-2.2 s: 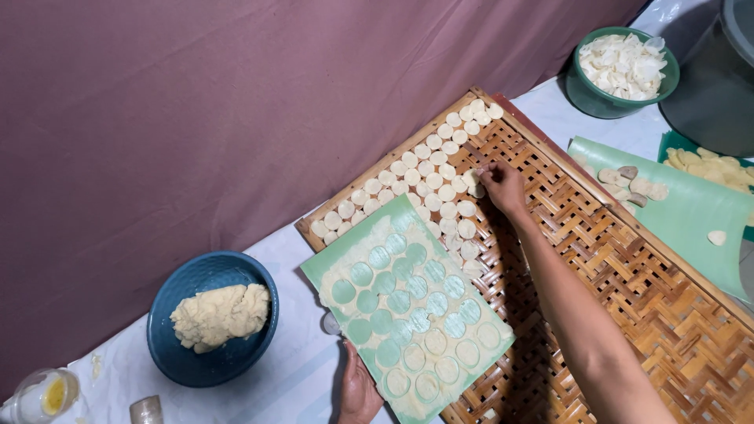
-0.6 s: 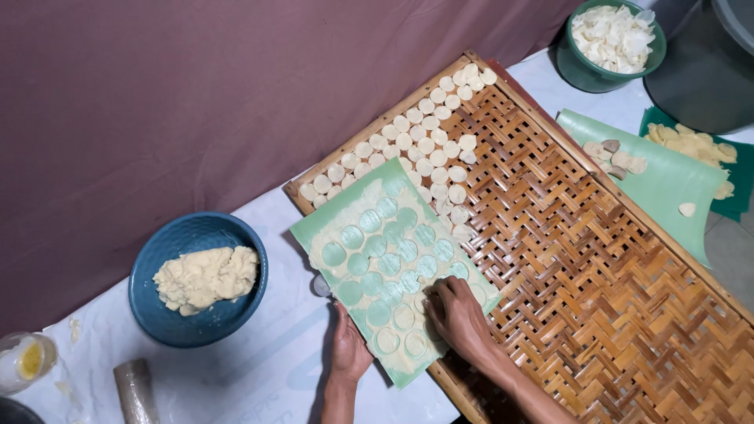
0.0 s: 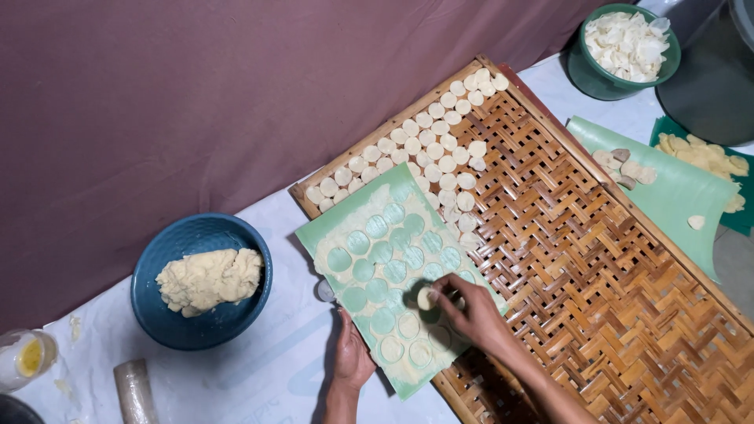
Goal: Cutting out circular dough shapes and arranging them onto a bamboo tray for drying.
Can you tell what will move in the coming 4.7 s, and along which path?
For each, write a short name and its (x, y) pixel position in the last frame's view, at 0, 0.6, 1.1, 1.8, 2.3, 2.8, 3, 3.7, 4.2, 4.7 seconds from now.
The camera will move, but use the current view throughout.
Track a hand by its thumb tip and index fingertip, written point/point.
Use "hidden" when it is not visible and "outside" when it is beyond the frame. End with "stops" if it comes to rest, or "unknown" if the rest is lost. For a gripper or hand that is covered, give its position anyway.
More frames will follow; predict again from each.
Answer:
green plastic sheet with cut dough: (399, 278) (401, 275) (401, 272) (393, 266) (394, 269) (401, 269) (403, 273) (393, 260) stops
round dough disc: (426, 298) (459, 142) (460, 134) (459, 127) stops
round dough disc: hidden (458, 316) (459, 310) (458, 311) (461, 290) (441, 139) (450, 132) (448, 116) stops
round dough disc: (480, 302) (477, 300) (478, 296) hidden hidden (475, 295) (477, 299) (472, 287) stops
round dough disc: (441, 337) (436, 333) (438, 328) (438, 326) (435, 324) (436, 325) (438, 330) (432, 317) stops
round dough disc: (409, 325) (405, 321) (407, 316) (406, 314) (405, 314) (405, 314) (407, 319) (401, 308) stops
round dough disc: (391, 349) (390, 344) (391, 340) (390, 337) (389, 335) (389, 336) (391, 341) (386, 330) stops
round dough disc: (421, 352) (418, 348) (419, 342) (417, 341) (417, 340) (417, 340) (419, 344) (413, 333) stops
left hand: (342, 312)/(366, 293) (341, 308)/(367, 288) (342, 303)/(368, 284) (342, 301)/(366, 282) (340, 300)/(366, 283) (341, 302)/(367, 284) (341, 302)/(366, 284) (338, 294)/(363, 276) stops
right hand: (435, 295)/(434, 293) (462, 140)/(464, 139) (463, 131)/(479, 119) (460, 313)/(459, 302) (465, 287)/(462, 282) (443, 138)/(440, 136) (449, 131)/(449, 128) (444, 213)/(442, 211) (471, 291)/(469, 277) (476, 281)/(475, 276)

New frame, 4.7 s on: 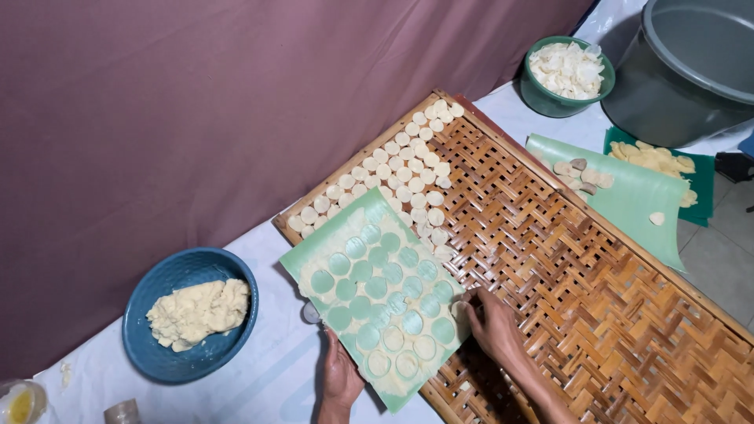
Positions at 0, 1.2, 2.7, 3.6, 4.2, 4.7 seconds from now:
green plastic sheet with cut dough: (379, 296) (386, 300) (379, 294) (386, 293) (369, 272) (362, 274)
round dough disc: (459, 310) (438, 146) stops
round dough disc: (424, 347) (428, 353) (427, 284) (447, 154) (445, 160) (445, 160)
right hand: (467, 306)/(466, 301) (441, 143)/(452, 136) (435, 281)/(432, 272) (451, 146)/(453, 151) (413, 297)/(405, 289) (395, 328)/(395, 318)

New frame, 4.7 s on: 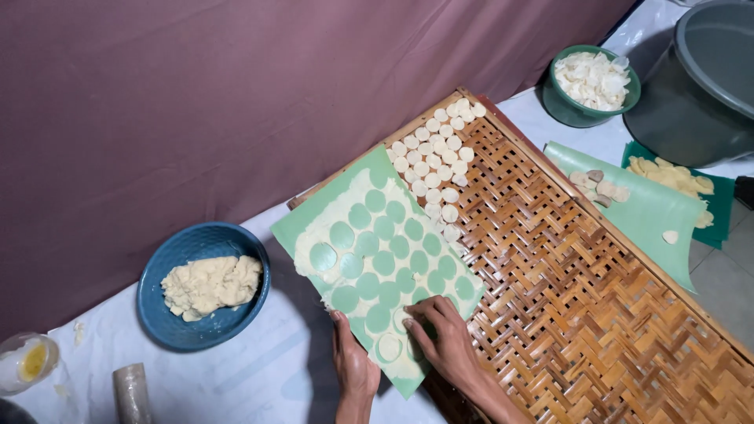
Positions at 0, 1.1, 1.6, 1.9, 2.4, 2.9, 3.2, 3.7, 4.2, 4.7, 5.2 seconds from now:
green plastic sheet with cut dough: (378, 265) hidden hidden (365, 246) (366, 249) (371, 251) (363, 255) (369, 258) (373, 261) (376, 253) (361, 235)
round dough disc: (403, 320) (465, 150) (467, 145) (467, 137) stops
round dough disc: (389, 346) hidden hidden (385, 318) (389, 326) (388, 333) (386, 335) (397, 321) (468, 158) (479, 140) (485, 139)
right hand: (408, 322)/(408, 313) (462, 152)/(462, 146) (470, 142)/(476, 137) (450, 213)/(445, 203) (396, 335)/(385, 319) (390, 339)/(392, 330) (394, 345)/(396, 325) (404, 321)/(401, 313) (470, 160)/(468, 156) (483, 140)/(486, 139) (431, 287)/(423, 281)

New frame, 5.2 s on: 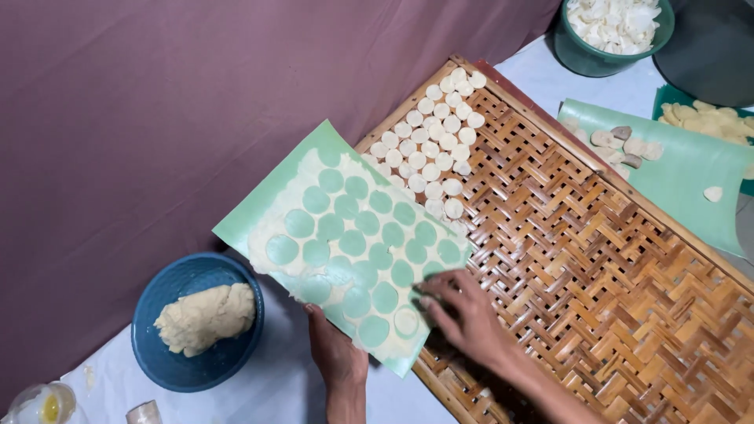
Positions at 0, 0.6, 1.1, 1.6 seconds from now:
green plastic sheet with cut dough: (348, 244) (350, 256) (365, 275) (374, 274)
round dough disc: (406, 322) (430, 273) (472, 124) (482, 108)
left hand: (306, 308)/(325, 282) (314, 314)/(331, 288) (317, 315)/(340, 297) (327, 319)/(339, 301)
right hand: (426, 296)/(418, 288) (432, 278)/(432, 264) (469, 128)/(468, 121) (484, 101)/(488, 100)

